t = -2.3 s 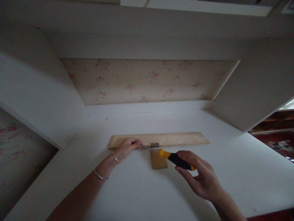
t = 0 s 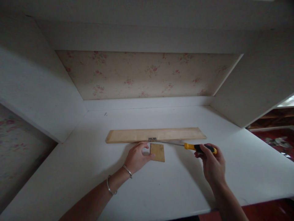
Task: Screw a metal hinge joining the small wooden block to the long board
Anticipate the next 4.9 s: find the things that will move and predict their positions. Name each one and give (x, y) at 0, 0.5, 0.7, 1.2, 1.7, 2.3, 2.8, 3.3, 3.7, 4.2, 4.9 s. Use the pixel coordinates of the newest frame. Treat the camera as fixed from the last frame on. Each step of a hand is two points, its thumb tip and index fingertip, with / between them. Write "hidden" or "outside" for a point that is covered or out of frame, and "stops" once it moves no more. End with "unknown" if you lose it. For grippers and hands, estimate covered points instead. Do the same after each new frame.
yellow and black screwdriver: (191, 147) (192, 147) (190, 147) (187, 144) (187, 144) (186, 143) (186, 142) (185, 142) (186, 142) (187, 142) (194, 139)
small square wooden block: (158, 153) (158, 153) (158, 153) (157, 152) (159, 153) (159, 156) (162, 159) (163, 162) (155, 157) (155, 152) (154, 149)
left hand: (154, 156)/(149, 148) (152, 149)/(149, 146) (152, 148)/(149, 145) (152, 157)/(148, 154) (156, 166)/(152, 157) (156, 167)/(157, 155) (159, 171)/(158, 149) (162, 176)/(161, 152) (154, 172)/(154, 150) (152, 155)/(150, 150) (151, 153)/(151, 147)
right hand: (202, 146)/(205, 145) (202, 146)/(206, 145) (201, 145)/(204, 144) (197, 142)/(200, 141) (196, 141)/(199, 141) (196, 140)/(199, 141) (196, 140)/(199, 140) (196, 140)/(198, 140) (197, 140)/(199, 140) (197, 140)/(199, 140) (205, 136)/(209, 136)

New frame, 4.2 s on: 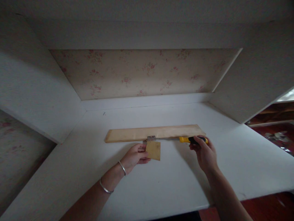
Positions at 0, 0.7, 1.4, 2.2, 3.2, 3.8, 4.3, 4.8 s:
yellow and black screwdriver: (185, 139) (192, 137) (176, 125) (171, 123) (153, 122) stops
right hand: (195, 137)/(197, 137) (203, 133)/(206, 133) (181, 118)/(187, 115) (173, 117)/(178, 112) (149, 114)/(154, 111) (149, 115)/(156, 110) (149, 116)/(154, 109) (150, 117)/(156, 109)

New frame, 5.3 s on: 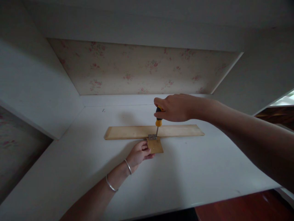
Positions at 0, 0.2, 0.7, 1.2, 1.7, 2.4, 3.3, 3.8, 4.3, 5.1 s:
right hand: (156, 114)/(159, 107) (154, 115)/(157, 108) (154, 113)/(159, 108) (153, 117)/(153, 108) (154, 114)/(161, 108) (155, 116)/(161, 108) (155, 117)/(159, 109) (154, 118)/(155, 109) (154, 116)/(160, 110) (154, 117)/(157, 108)

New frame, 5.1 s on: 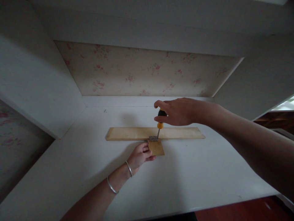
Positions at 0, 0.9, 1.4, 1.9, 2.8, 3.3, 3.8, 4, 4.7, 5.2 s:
right hand: (157, 118)/(159, 110) (157, 120)/(162, 113) (157, 121)/(158, 111) (158, 120)/(162, 112) (159, 121)/(164, 113) (160, 124)/(160, 114) (160, 121)/(162, 113) (159, 121)/(162, 111) (159, 122)/(161, 113) (158, 122)/(161, 116)

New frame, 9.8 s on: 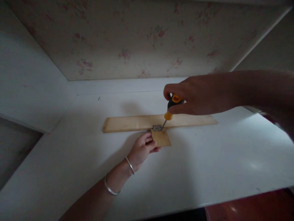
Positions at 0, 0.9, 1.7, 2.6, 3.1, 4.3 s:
right hand: (167, 108)/(169, 100) (168, 109)/(173, 98) (168, 112)/(169, 95) (168, 105)/(176, 95) (171, 111)/(170, 98) (168, 114)/(170, 100)

